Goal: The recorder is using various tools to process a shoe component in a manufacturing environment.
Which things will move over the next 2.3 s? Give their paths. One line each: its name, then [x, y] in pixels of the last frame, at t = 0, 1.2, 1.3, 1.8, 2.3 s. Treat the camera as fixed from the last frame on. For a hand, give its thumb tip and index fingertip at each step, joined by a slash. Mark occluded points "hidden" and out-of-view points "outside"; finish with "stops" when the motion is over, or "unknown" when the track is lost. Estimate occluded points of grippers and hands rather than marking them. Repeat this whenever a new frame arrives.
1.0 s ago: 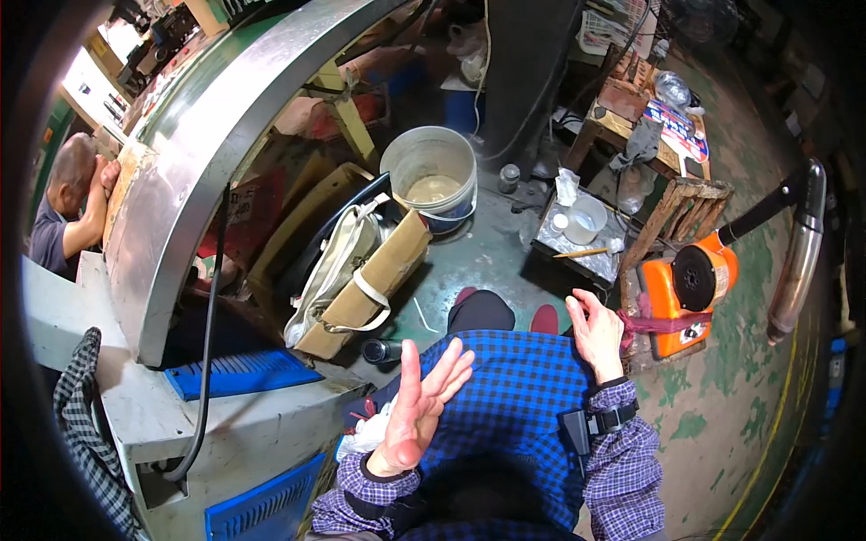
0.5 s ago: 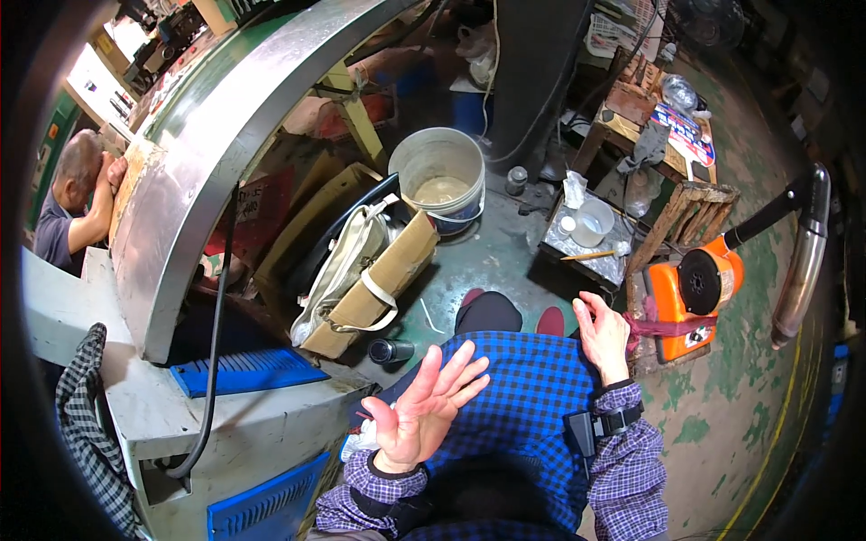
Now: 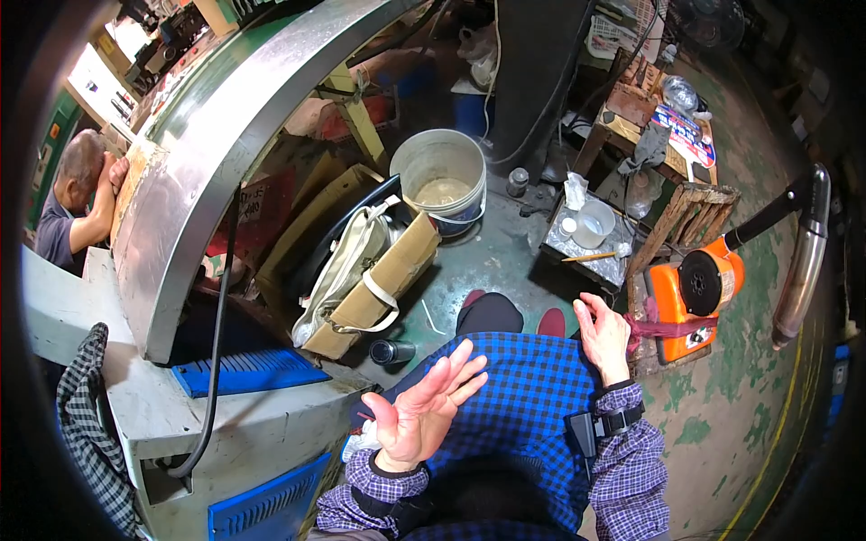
left hand: [356, 398]/[443, 357] [373, 396]/[448, 349] [388, 398]/[449, 349] [427, 398]/[450, 351] [455, 400]/[465, 384]

